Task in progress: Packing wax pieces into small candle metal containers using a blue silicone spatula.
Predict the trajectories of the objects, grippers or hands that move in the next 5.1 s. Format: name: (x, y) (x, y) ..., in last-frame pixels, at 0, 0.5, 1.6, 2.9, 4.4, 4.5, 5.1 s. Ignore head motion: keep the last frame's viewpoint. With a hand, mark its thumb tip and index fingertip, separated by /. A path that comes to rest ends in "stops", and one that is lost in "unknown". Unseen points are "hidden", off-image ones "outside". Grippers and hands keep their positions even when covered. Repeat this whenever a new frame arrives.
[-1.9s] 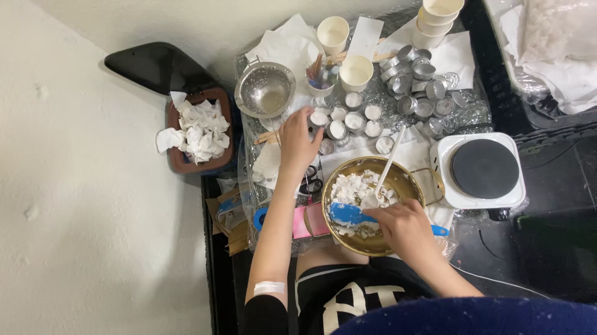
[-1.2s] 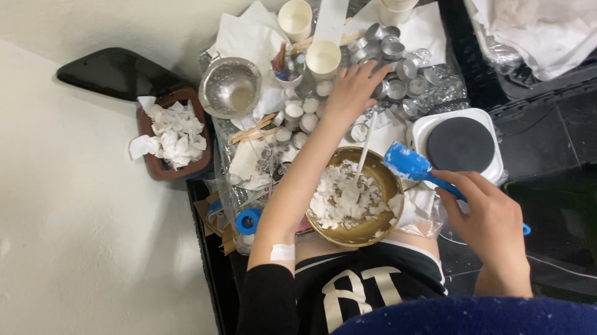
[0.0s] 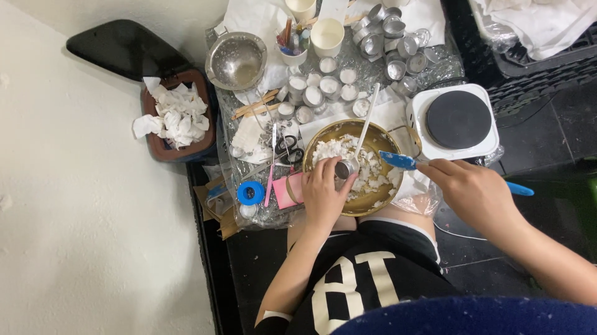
blue silicone spatula: (440, 172) (435, 175) (415, 174) (373, 191) (358, 158) (367, 157) (394, 163)
small metal candle tin: (345, 169) (345, 170) (321, 172) (313, 147) (293, 162) (290, 168) (338, 151)
left hand: (356, 176)/(338, 159) (357, 176)/(338, 161) (336, 173)/(314, 162) (326, 151)/(309, 143) (303, 169)/(292, 152) (309, 169)/(285, 153) (349, 160)/(329, 142)
right hand: (449, 184)/(423, 165) (434, 186)/(416, 167) (410, 181)/(397, 169) (360, 198)/(349, 189) (355, 167)/(349, 153) (363, 165)/(358, 152) (385, 167)/(374, 155)

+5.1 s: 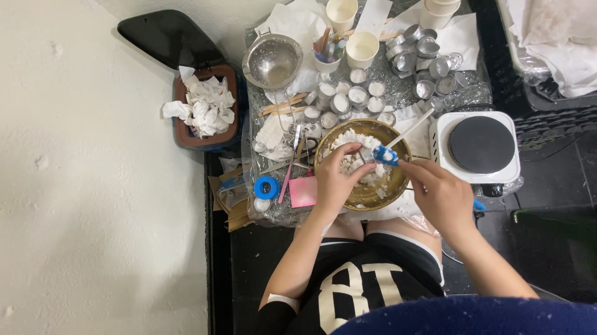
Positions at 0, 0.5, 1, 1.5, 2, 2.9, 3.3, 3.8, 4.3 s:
blue silicone spatula: (420, 173) (420, 177) (412, 175) (422, 185) (389, 188) (419, 174) (416, 183) (431, 175) (431, 177)
small metal candle tin: (365, 155) (350, 161) (343, 164) (340, 158) (330, 157) (358, 161) (362, 160) (356, 161) (347, 166)
left hand: (373, 165)/(357, 145) (354, 170)/(344, 153) (342, 170)/(338, 146) (346, 167)/(334, 151) (329, 164)/(322, 150) (365, 169)/(351, 152) (369, 170)/(352, 156) (357, 173)/(349, 152) (347, 174)/(348, 154)
right hand: (410, 175)/(401, 163) (418, 181)/(413, 168) (406, 180)/(397, 172) (423, 188)/(403, 180) (372, 194)/(364, 186) (411, 175)/(403, 163) (408, 184)/(397, 174) (428, 178)/(422, 167) (424, 179)/(419, 170)

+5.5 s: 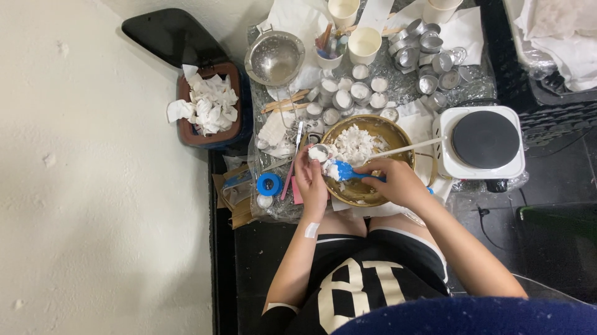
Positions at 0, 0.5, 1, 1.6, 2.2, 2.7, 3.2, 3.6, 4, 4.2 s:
blue silicone spatula: (373, 178) (407, 168) (401, 172) (401, 186) (402, 187) (405, 179) (397, 187) (401, 192) stops
small metal candle tin: (318, 154) (330, 151) (364, 157) (352, 155) (355, 166) (351, 164) (354, 165) (355, 166) (360, 173) (362, 175)
left hand: (316, 159)/(310, 146) (332, 158)/(324, 142) (369, 167)/(356, 152) (354, 166)/(347, 142) (358, 177)/(353, 154) (355, 178)/(349, 151) (356, 177)/(351, 151) (358, 178)/(350, 154) (359, 185)/(355, 161) (357, 191)/(357, 164)
right hand: (363, 181)/(357, 170) (400, 174)/(395, 158) (409, 182)/(393, 167) (403, 195)/(399, 177) (407, 198)/(400, 184) (408, 188)/(402, 171) (399, 194)/(393, 179) (412, 203)/(403, 187) stops

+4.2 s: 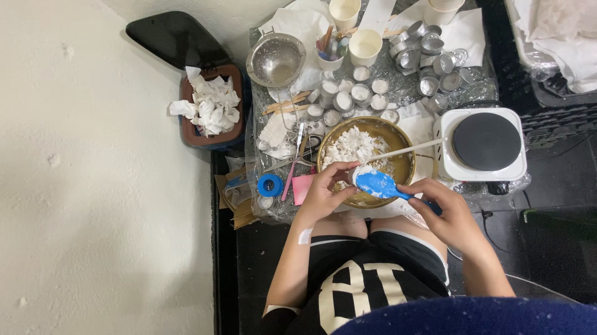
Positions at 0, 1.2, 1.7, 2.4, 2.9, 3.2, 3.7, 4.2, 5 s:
blue silicone spatula: (401, 194) (411, 181) (383, 188) (392, 177) (409, 181) (417, 183) (404, 178) (415, 184) (387, 190)
small metal candle tin: (361, 176) (336, 162) (317, 160) (324, 161) (364, 161) (352, 160) (350, 161) (346, 164) (337, 159)
left hand: (356, 191)/(356, 165) (333, 168)/(342, 153) (309, 167)/(314, 151) (329, 168)/(321, 153) (372, 171)/(356, 157) (357, 169)/(346, 153) (353, 172)/(343, 149) (345, 176)/(340, 153) (339, 171)/(334, 148)
right hand: (410, 203)/(400, 189) (407, 182)/(402, 174) (367, 186)/(368, 185) (392, 183)/(387, 173) (411, 189)/(406, 185) (421, 191)/(411, 190) (402, 182)/(397, 171) (412, 187)/(405, 177) (383, 196)/(373, 188)

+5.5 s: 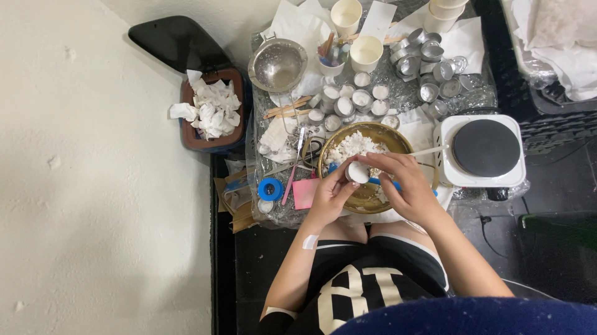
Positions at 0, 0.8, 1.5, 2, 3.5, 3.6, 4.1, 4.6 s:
left hand: (357, 183)/(353, 156) (363, 185)/(355, 160) (362, 185)/(358, 157) (366, 189)/(364, 158) (355, 180)/(362, 162) stops
right hand: (382, 178)/(370, 154) (388, 185)/(374, 170) (384, 192)/(363, 167) (387, 198)/(367, 173) (388, 200)/(366, 183) (395, 198)/(373, 175) (383, 198)/(360, 176) (387, 200)/(366, 173)

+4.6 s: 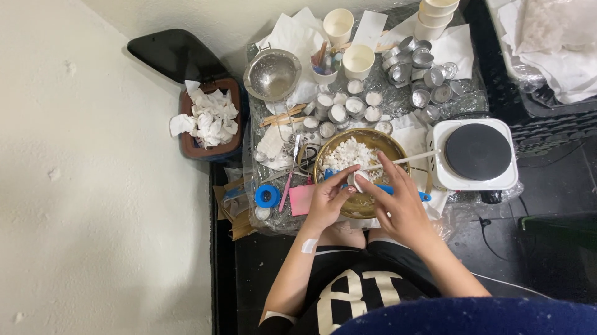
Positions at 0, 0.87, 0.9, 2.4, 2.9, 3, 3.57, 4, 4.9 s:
small metal candle tin: (359, 181) (330, 168) (328, 167) (345, 173) (349, 177) (351, 177) (349, 178) (354, 187) (350, 175)
white plastic spoon: (399, 161) (399, 161) (399, 159) (382, 175) (388, 180) (388, 180) (384, 178) (386, 184) (387, 179)
left hand: (354, 189)/(357, 169) (334, 182)/(328, 155) (332, 181)/(326, 154) (347, 185)/(342, 157) (351, 189)/(352, 161) (351, 190)/(352, 163) (350, 191)/(350, 163) (348, 195)/(355, 175) (352, 188)/(353, 162)
right hand: (380, 204)/(358, 177) (375, 184)/(371, 164) (375, 179)/(373, 159) (400, 183)/(394, 173) (410, 187)/(403, 177) (410, 187)/(403, 177) (404, 186)/(397, 175) (404, 195)/(395, 182) (403, 188)/(397, 178)

